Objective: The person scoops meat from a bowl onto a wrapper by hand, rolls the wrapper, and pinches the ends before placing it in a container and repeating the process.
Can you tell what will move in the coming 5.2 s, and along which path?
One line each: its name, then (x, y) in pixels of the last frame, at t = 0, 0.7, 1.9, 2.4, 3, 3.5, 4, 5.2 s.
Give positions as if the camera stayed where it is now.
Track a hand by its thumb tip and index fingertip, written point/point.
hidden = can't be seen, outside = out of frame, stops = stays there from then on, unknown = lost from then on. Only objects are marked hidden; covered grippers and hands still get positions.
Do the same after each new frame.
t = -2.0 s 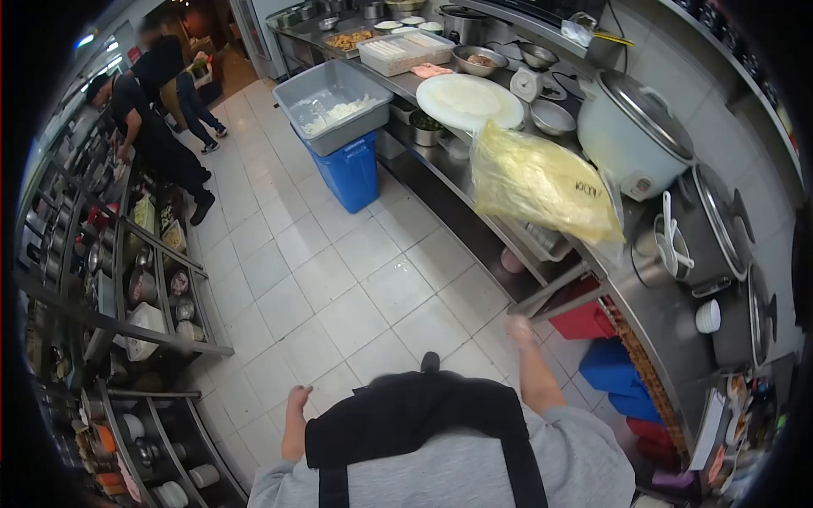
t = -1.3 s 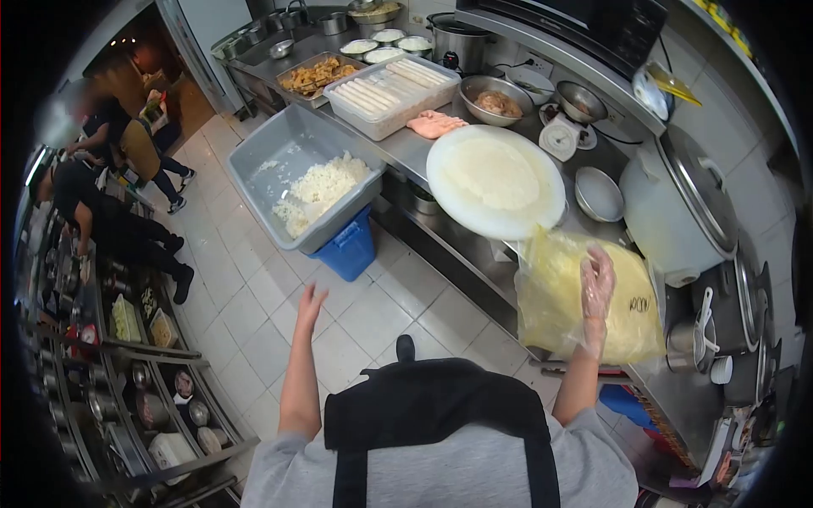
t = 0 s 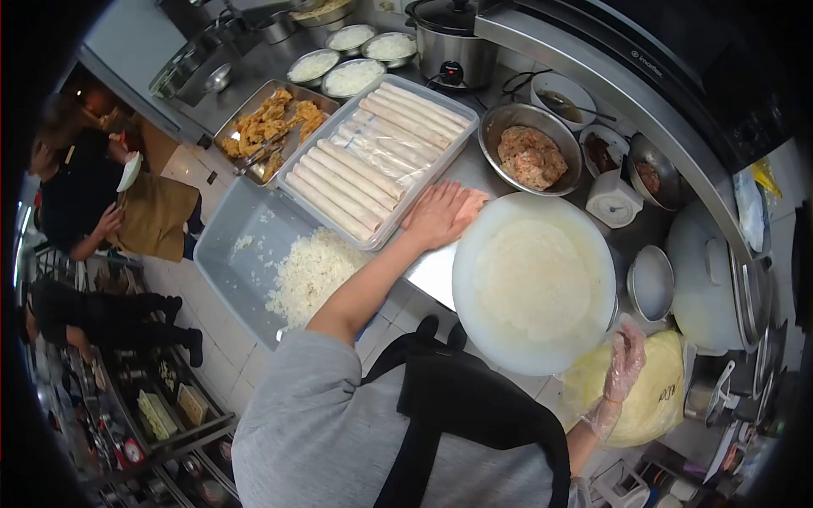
left hand: (464, 215)/(467, 190) (440, 188)/(467, 187) (454, 245)/(440, 212) (453, 230)/(439, 194) (451, 228)/(440, 197) (451, 226)/(442, 199) stops
right hand: (618, 337)/(624, 324) (591, 326)/(600, 313) (606, 266)/(616, 246) (548, 162)/(550, 157) (526, 155)/(529, 151) (543, 141)/(545, 137) (537, 148)/(542, 143) (666, 174)/(666, 164)

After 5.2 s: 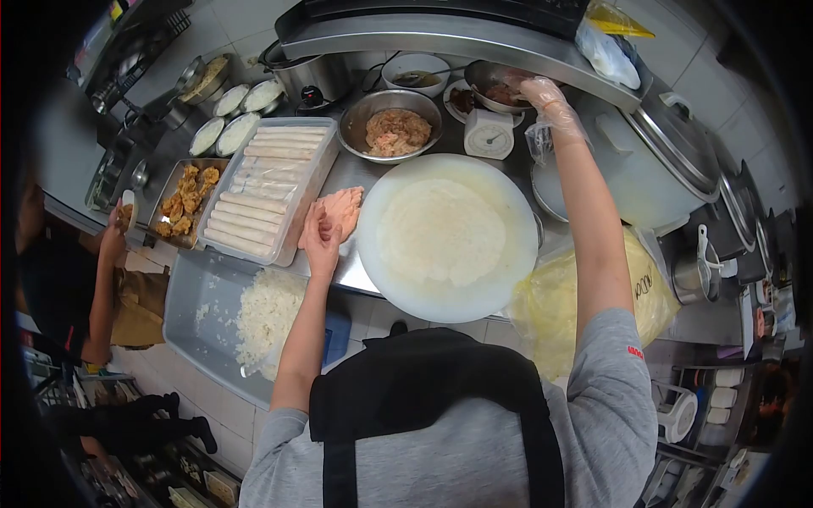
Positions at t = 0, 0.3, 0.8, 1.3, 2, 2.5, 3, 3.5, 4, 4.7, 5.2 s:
small steel bowl: (499, 86) (499, 86) (501, 88) (476, 98) (495, 151) (509, 85) stops
portion of minced meat filling: (500, 93) (500, 93) (501, 93) (471, 98) (478, 178) (489, 220) (452, 219) (456, 220) (443, 231) (445, 238) (453, 237)
left hand: (337, 223)/(322, 206) (345, 213)/(331, 195) (465, 68)/(462, 67) (447, 101)/(444, 91) (458, 151)/(457, 136) (478, 78)/(461, 77) (352, 226)/(343, 212) (345, 195)/(335, 179) (399, 256)/(388, 227) (400, 261)/(387, 231) (405, 261)/(395, 231)
right hand: (508, 82)/(507, 75) (544, 87)/(537, 84) (526, 111)/(524, 100) (493, 95)/(496, 95) (473, 166)/(468, 156) (482, 214)/(480, 209) (445, 221)/(448, 211) (447, 220)/(449, 212) (430, 233)/(433, 214) (462, 238)/(466, 237) (462, 247)/(464, 240)

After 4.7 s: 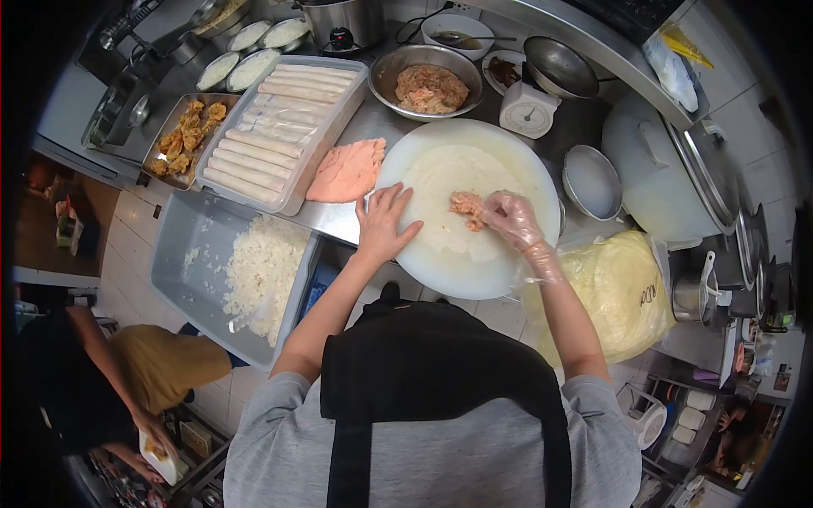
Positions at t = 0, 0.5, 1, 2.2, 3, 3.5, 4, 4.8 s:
portion of minced meat filling: (469, 208) (481, 210) (473, 206) (464, 212) (458, 210) (452, 210) (450, 204) (443, 204)
right hand: (488, 212)/(493, 212) (488, 222)/(490, 214) (476, 219)/(476, 212) (469, 225)/(466, 195) (459, 222)/(465, 193) (455, 232)/(448, 194) (459, 238)/(446, 197) (438, 215)/(445, 203)

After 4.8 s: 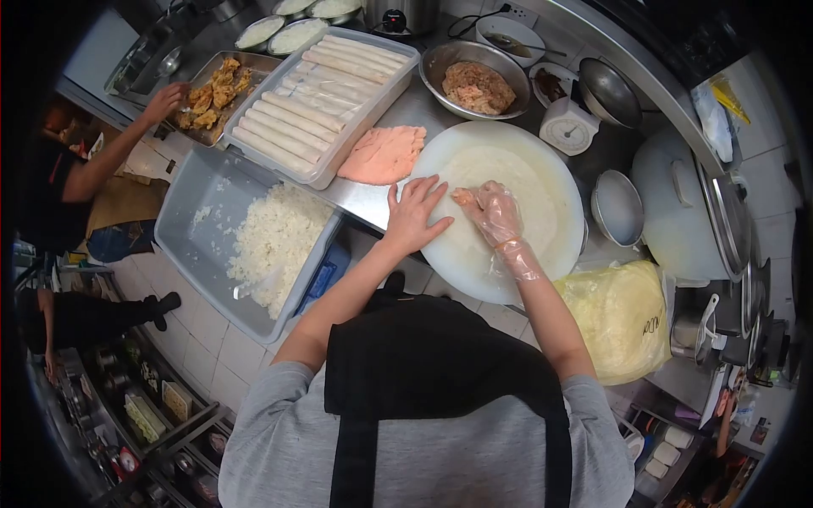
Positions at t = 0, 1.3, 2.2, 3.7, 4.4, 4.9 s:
left hand: (449, 222)/(443, 185) (432, 204)/(418, 153) (445, 221)/(436, 161) (446, 223)/(435, 159) unknown
right hand: (467, 210)/(474, 199) (464, 188)/(478, 163) (477, 212)/(486, 194) (492, 222)/(502, 203) (501, 223)/(510, 202) (494, 220)/(502, 202)

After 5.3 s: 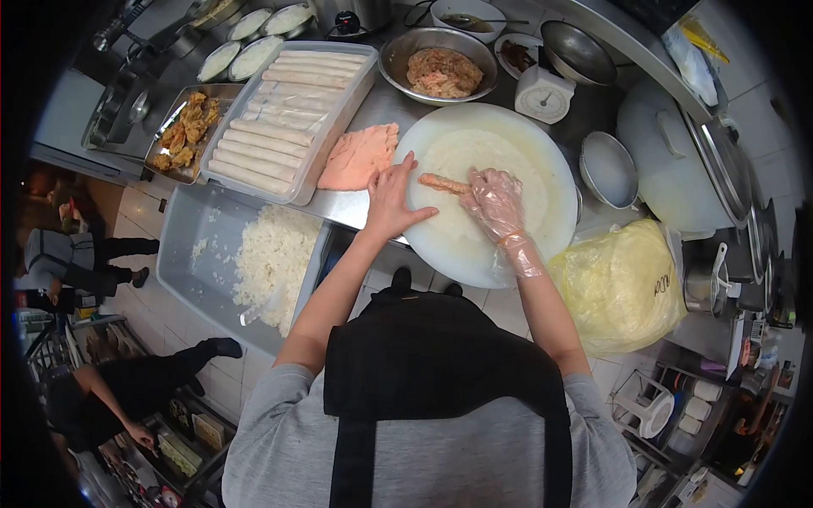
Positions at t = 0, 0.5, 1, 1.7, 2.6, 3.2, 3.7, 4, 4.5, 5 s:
portion of minced meat filling: (461, 188) (466, 193) (465, 190) (467, 192) (469, 192) (468, 191) (470, 192) (471, 192) (475, 194) (478, 194)
right hand: (467, 195)/(470, 180) (432, 190)/(437, 177) (484, 208)/(489, 191) (482, 207)/(486, 188) (433, 192)/(437, 170) (502, 209)/(504, 193) (502, 214)/(505, 197) (510, 211)/(512, 193) (514, 228)/(526, 195) (511, 219)/(519, 202)

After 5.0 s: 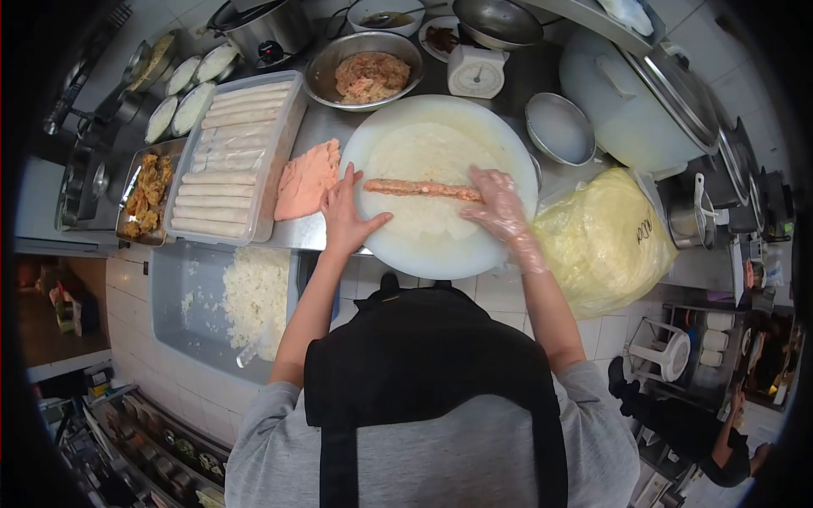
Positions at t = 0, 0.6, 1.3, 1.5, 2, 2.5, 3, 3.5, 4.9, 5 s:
thin round spring roll wrapper: (432, 183) (432, 183) (432, 183) (432, 183) (432, 183) (432, 183) (432, 183) (432, 183) (431, 160) (430, 159)
left hand: (390, 218)/(348, 165) (388, 217)/(352, 165) (389, 220)/(348, 166) (389, 219)/(346, 166) (389, 220)/(348, 166) (390, 220)/(348, 165) (379, 211)/(352, 170) (417, 238)/(417, 230) (417, 198)/(423, 171) (417, 197)/(421, 169)
right hand: (467, 204)/(471, 185) (468, 211)/(472, 182) (407, 203)/(407, 180) (396, 199)/(397, 180) (383, 194)/(387, 182) (474, 207)/(476, 186) (488, 212)/(486, 183) (524, 176)/(523, 153) (488, 151)/(492, 143) (462, 163)/(462, 153)

